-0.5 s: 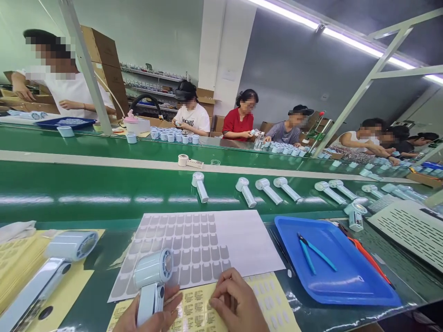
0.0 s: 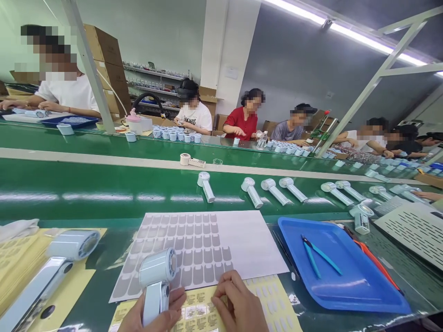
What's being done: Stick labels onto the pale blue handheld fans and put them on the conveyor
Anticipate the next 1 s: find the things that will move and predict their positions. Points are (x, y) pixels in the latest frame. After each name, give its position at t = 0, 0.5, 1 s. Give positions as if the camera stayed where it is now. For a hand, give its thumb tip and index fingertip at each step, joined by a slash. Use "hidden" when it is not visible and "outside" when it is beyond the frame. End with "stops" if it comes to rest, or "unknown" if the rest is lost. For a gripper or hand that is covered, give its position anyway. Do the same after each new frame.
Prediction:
right hand: (215, 301)/(215, 307) (174, 323)/(180, 318) (171, 313)/(171, 310)

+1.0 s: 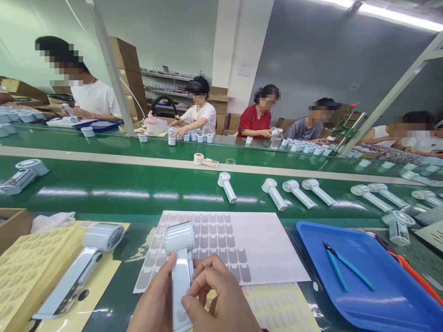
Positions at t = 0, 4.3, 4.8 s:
pale blue handheld fan: (181, 269) (198, 191) (198, 191)
pale blue handheld fan: (83, 264) (180, 277) (182, 278)
left hand: (181, 252)/(193, 253) (198, 293)/(195, 280) (201, 288)/(193, 273)

